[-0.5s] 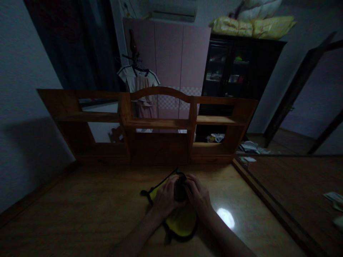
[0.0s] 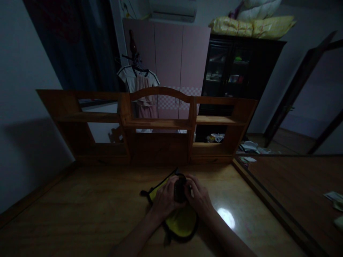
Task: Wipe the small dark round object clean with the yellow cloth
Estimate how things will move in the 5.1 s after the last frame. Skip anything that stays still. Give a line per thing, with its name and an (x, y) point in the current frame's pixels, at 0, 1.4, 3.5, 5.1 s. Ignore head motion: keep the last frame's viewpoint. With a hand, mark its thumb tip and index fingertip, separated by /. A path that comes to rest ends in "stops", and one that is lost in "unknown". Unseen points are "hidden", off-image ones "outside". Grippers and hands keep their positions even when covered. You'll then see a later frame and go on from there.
small dark round glass dish: (180, 189) (179, 189) (175, 186) (207, 172)
yellow cloth with black trim: (178, 216) (178, 216) (178, 216) (235, 231)
left hand: (182, 200)/(179, 179) (182, 199)/(178, 178) (180, 191)/(174, 174) (215, 178)/(205, 166)
right hand: (188, 188)/(185, 183) (188, 188)/(184, 182) (244, 202)/(241, 179) outside

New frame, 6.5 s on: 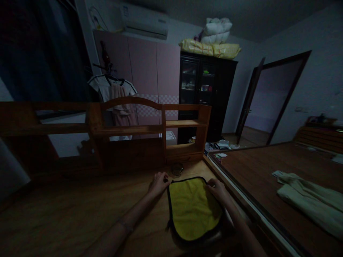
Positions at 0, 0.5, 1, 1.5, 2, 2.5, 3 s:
left hand: (170, 182)/(168, 178) (167, 177)/(166, 177) (168, 178)/(165, 178) (169, 214)/(172, 204) (164, 220)/(174, 212) (168, 214)/(173, 212) (170, 214)/(178, 212)
right hand: (208, 185)/(207, 186) (208, 184)/(207, 185) (211, 190)/(210, 188) (224, 213)/(214, 203) (226, 221)/(216, 212) (226, 225)/(217, 211) (225, 225)/(217, 211)

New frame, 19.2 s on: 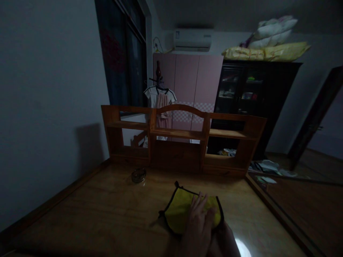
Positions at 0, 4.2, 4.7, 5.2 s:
small dark round glass dish: (139, 176) (141, 173) (177, 166) (193, 185)
yellow cloth with black trim: (190, 212) hidden (208, 183) (203, 180)
left hand: (214, 211)/(214, 201) (145, 178)/(138, 172) (180, 173)/(173, 159) (186, 195)/(190, 175)

